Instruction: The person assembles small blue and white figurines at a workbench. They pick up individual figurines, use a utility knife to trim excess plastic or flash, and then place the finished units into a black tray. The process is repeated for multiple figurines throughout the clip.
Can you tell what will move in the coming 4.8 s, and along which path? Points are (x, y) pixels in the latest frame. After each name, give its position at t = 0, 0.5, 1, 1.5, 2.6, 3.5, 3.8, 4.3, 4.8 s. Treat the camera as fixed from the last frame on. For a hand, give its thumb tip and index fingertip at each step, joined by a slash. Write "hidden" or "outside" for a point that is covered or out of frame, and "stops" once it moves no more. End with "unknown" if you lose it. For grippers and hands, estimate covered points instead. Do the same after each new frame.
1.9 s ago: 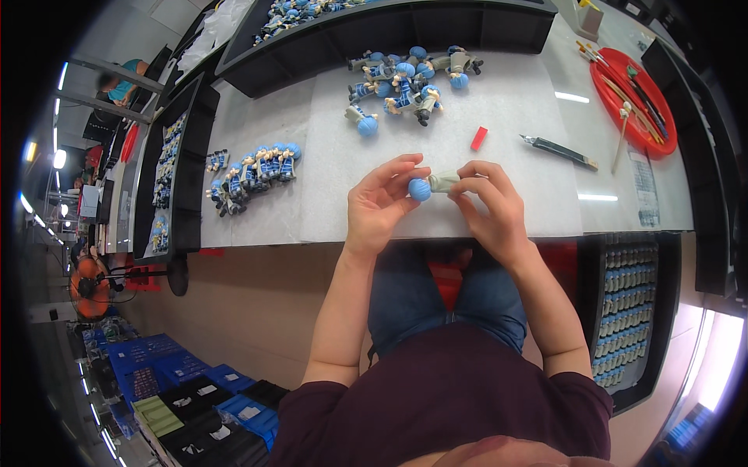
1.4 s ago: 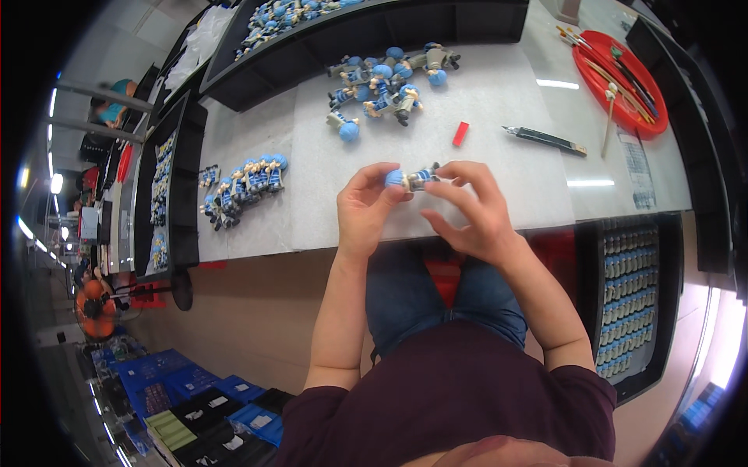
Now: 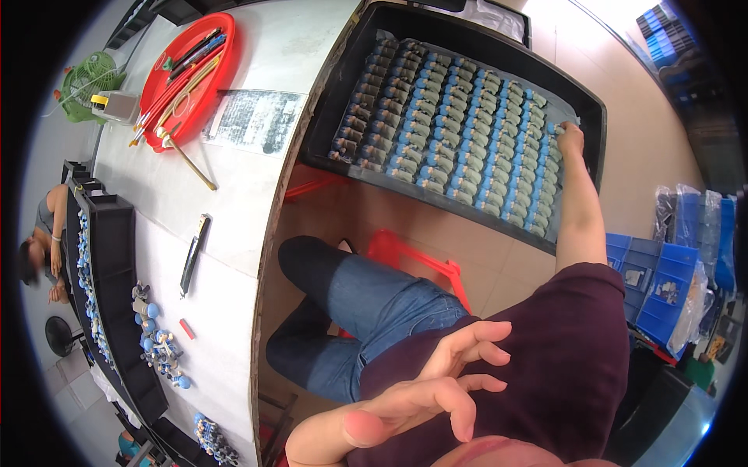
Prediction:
blue-haired figurine: (145, 308) (145, 308) (145, 308) (145, 308) (208, 343) (225, 346) stops
left hand: (326, 399)/(462, 446) (351, 394)/(478, 440) (327, 417)/(447, 463) outside (197, 389)/(185, 370) (201, 390)/(196, 377) stops
right hand: (563, 136)/(562, 123) (555, 122)/(556, 120) (572, 104)/(569, 98) (287, 258)/(264, 253) (210, 372)/(184, 375) (214, 368)/(213, 366) (215, 366)/(214, 364) (216, 367)/(215, 365) (220, 371)/(214, 369)

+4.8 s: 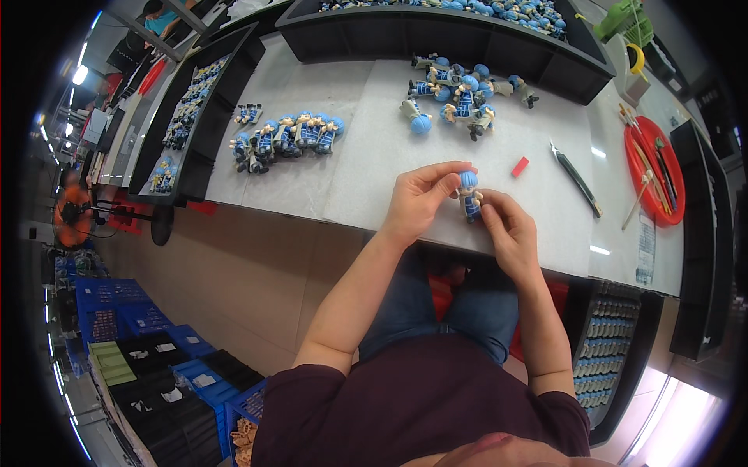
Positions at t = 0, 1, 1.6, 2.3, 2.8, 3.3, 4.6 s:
left hand: (457, 175)/(469, 166) (461, 177)/(471, 168) (464, 185)/(470, 167) (462, 191)/(470, 168) (460, 196)/(467, 170) (461, 198)/(468, 172) (460, 191)/(464, 167)
right hand: (485, 207)/(477, 193) (486, 212)/(481, 197) (507, 193)/(491, 186) (480, 217)/(499, 183) (479, 223)/(499, 186) (481, 222)/(498, 190) (482, 214)/(491, 192)

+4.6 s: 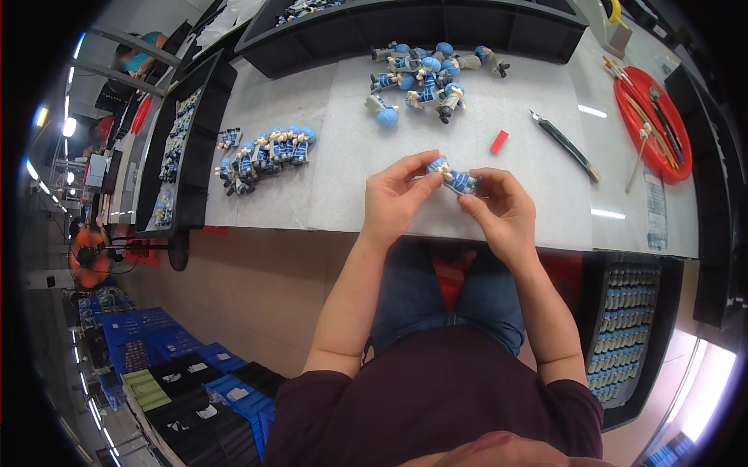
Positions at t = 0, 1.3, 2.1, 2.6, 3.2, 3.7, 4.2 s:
blue-haired figurine: (451, 176) (449, 181) (448, 178) (444, 183) (440, 190) (443, 173) (451, 173)
left hand: (436, 179)/(437, 153) (431, 171)/(442, 151) (429, 166)/(438, 147) (429, 179)/(436, 151) (431, 188)/(431, 160) (421, 164)/(427, 143) (430, 172)/(436, 150)
right hand: (462, 199)/(470, 175) (447, 214)/(461, 182) (450, 214)/(466, 180) (459, 213)/(466, 186) (455, 219)/(463, 195) (457, 206)/(465, 180) (463, 202)/(479, 168)

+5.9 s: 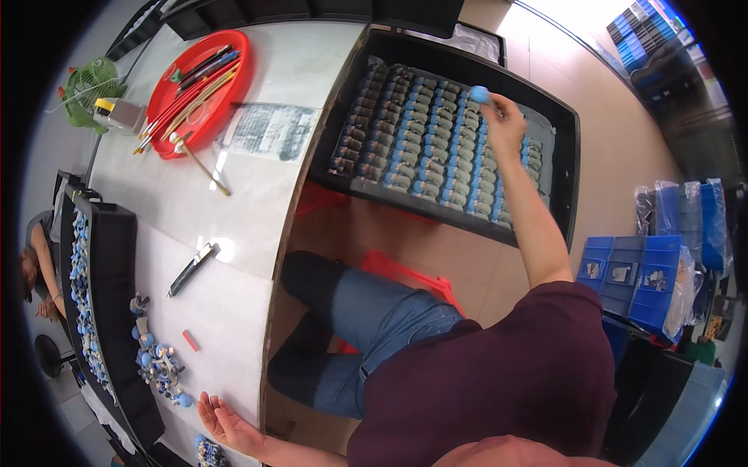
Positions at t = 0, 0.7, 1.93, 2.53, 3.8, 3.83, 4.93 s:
blue-haired figurine: (487, 100) (532, 135) hidden hidden hidden hidden hidden
blue-haired figurine: (167, 373) (167, 373) (167, 373) (199, 396) (212, 405) stops
left hand: (215, 410)/(198, 399) (209, 410)/(195, 399) (221, 387)/(210, 377) (209, 402)/(190, 394) (205, 407)/(193, 394) stops
right hand: (484, 105)/(489, 95) (536, 138)/(533, 130) (178, 360)/(152, 357) (190, 379)/(184, 371) (220, 394)/(212, 388) stops

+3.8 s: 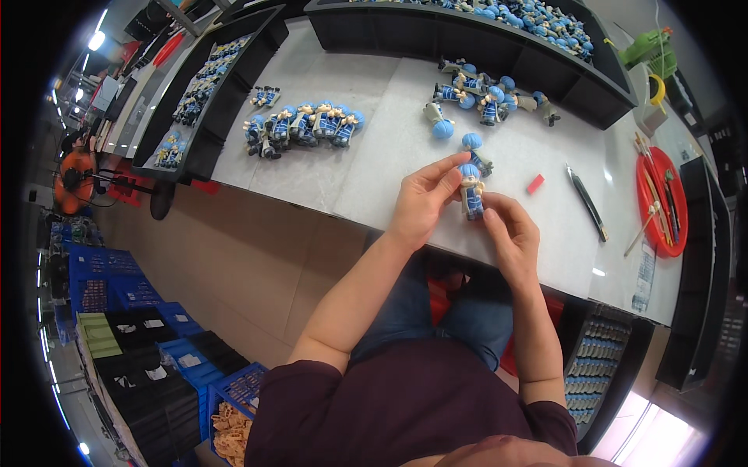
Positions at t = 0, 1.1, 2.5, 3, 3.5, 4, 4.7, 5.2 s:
blue-haired figurine: (471, 191) (473, 196) (472, 195) (471, 194) (474, 192) (473, 193) (476, 199) (478, 206)
left hand: (457, 172)/(468, 157) (460, 179)/(471, 163) (460, 191)/(471, 164) (459, 199)/(474, 165) (459, 190)/(473, 158) (463, 198)/(475, 160) (464, 199)/(477, 168) (462, 208)/(476, 179)
right hand: (488, 212)/(483, 194) (487, 215)/(483, 197) (491, 211)/(489, 199) (495, 208)/(490, 197) (500, 203)/(492, 195) (496, 206)/(491, 199) (496, 215)/(501, 202) (488, 224)/(497, 211)

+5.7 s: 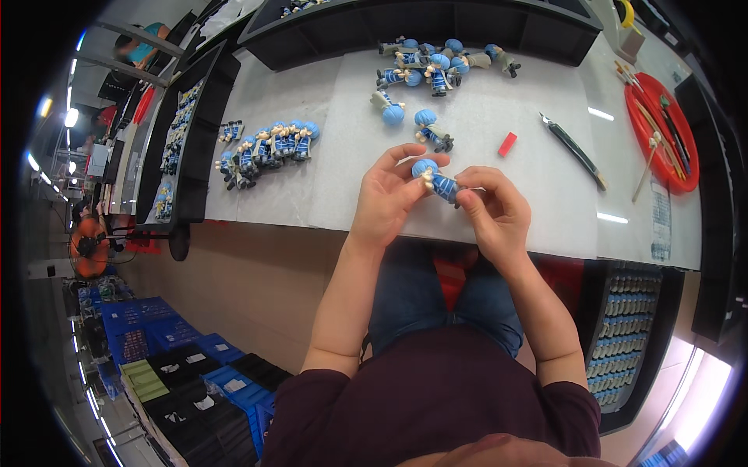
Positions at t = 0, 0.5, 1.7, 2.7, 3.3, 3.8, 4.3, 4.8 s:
blue-haired figurine: (436, 181) (431, 170) (440, 172) (442, 172) (447, 175) (446, 176) (656, 264) (622, 401)
left hand: (425, 181)/(427, 146) (409, 158)/(419, 133) (416, 163)/(425, 137) (424, 176)/(423, 136) (431, 182)/(427, 138) (421, 189)/(416, 135) (382, 169)/(387, 136) (367, 151)/(372, 125)
right hand: (459, 195)/(461, 179) (463, 183)/(454, 177) (455, 190)/(461, 167) (448, 200)/(469, 157) (455, 195)/(467, 164) (457, 191)/(467, 169) (648, 273)/(664, 270) (621, 402)/(626, 403)

